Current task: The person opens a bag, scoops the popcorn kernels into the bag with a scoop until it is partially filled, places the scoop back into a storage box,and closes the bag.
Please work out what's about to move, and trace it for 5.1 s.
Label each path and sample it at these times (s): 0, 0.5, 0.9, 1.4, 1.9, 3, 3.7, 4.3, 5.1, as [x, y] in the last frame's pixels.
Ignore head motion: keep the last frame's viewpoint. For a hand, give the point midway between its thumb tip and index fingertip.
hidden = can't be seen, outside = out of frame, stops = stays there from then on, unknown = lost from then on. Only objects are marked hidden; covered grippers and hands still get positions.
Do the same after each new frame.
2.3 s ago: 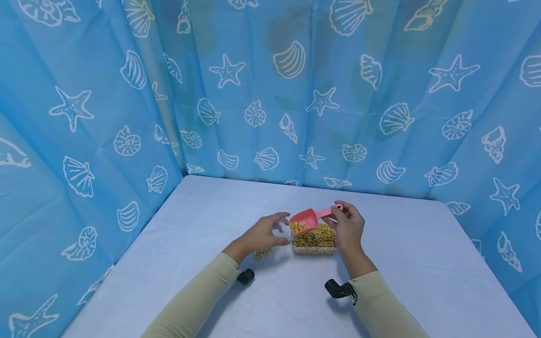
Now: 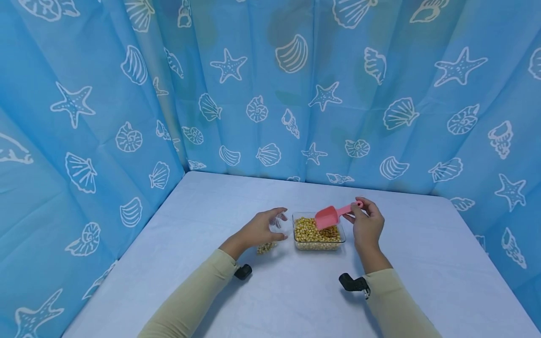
pink plastic scoop: [331, 216] [324, 218] [320, 219] [321, 219] [324, 218] [315, 215] [311, 214] stops
right hand: [355, 198] [349, 203] [344, 204] [344, 205] [348, 207] [341, 201] [336, 198] [334, 196] [334, 194]

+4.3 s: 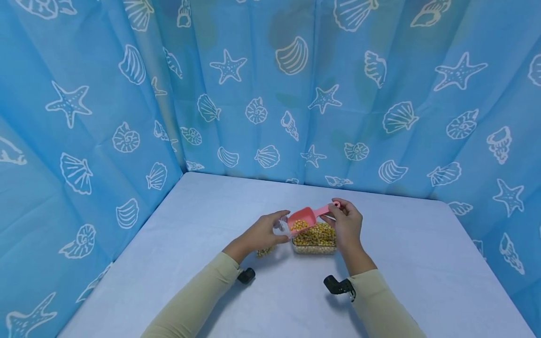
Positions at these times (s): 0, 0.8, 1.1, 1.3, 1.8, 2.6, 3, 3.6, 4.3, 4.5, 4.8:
pink plastic scoop: [308, 217] [308, 216] [311, 214] [321, 213] [336, 227] [331, 232] [326, 230] [324, 229] [325, 224] stops
right hand: [333, 199] [333, 197] [338, 196] [348, 197] [363, 208] [357, 214] [350, 215] [348, 215] [353, 216] [353, 213] [352, 209]

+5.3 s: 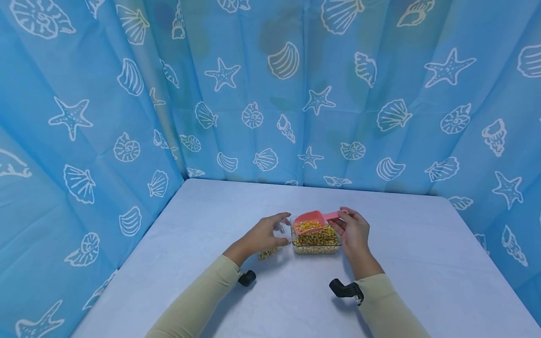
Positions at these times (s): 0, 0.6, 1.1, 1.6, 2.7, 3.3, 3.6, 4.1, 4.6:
pink plastic scoop: [314, 221] [310, 220] [309, 220] [307, 219] [308, 214] [338, 216] [340, 217] [332, 218] [322, 220]
right hand: [341, 206] [335, 203] [334, 202] [332, 201] [333, 195] [361, 197] [362, 199] [355, 202] [346, 206]

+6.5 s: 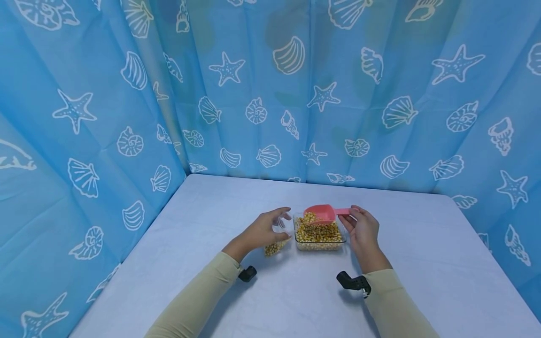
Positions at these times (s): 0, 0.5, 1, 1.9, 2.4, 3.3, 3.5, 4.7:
pink plastic scoop: [325, 213] [323, 210] [318, 212] [314, 214] [313, 213] [310, 212] [310, 211] [332, 217]
right hand: [353, 204] [351, 200] [345, 199] [341, 198] [338, 197] [335, 194] [334, 194] [357, 199]

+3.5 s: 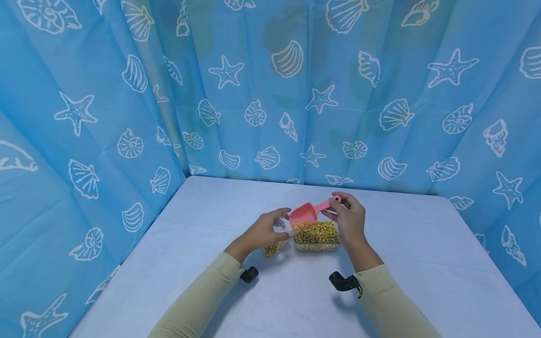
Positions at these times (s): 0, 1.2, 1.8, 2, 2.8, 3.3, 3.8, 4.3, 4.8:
pink plastic scoop: [309, 212] [330, 218] [333, 226] [331, 228] [319, 228] [322, 222] [325, 218] [322, 215] [315, 217]
right hand: [333, 195] [355, 200] [357, 208] [355, 211] [341, 213] [347, 211] [353, 209] [348, 202] [341, 201]

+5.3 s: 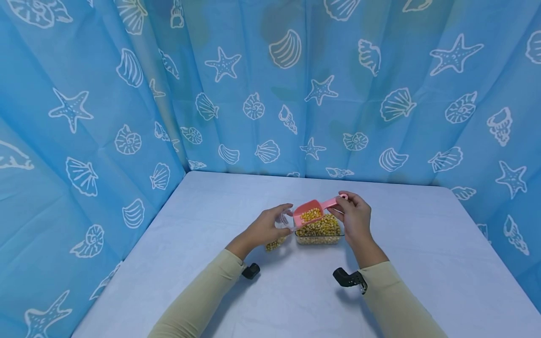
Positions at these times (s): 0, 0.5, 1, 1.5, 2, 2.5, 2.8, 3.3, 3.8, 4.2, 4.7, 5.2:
pink plastic scoop: [314, 210] [313, 209] [312, 209] [312, 208] [311, 207] [311, 206] [311, 207] [318, 203] [338, 210] [338, 217] [334, 219] [330, 217]
left hand: [297, 216] [297, 215] [297, 216] [297, 215] [297, 215] [297, 215] [296, 215] [293, 211] [284, 205] [287, 206] [291, 209] [296, 213]
right hand: [339, 193] [338, 191] [336, 191] [336, 190] [335, 189] [334, 187] [334, 187] [344, 185] [359, 191] [357, 195] [359, 202] [355, 205]

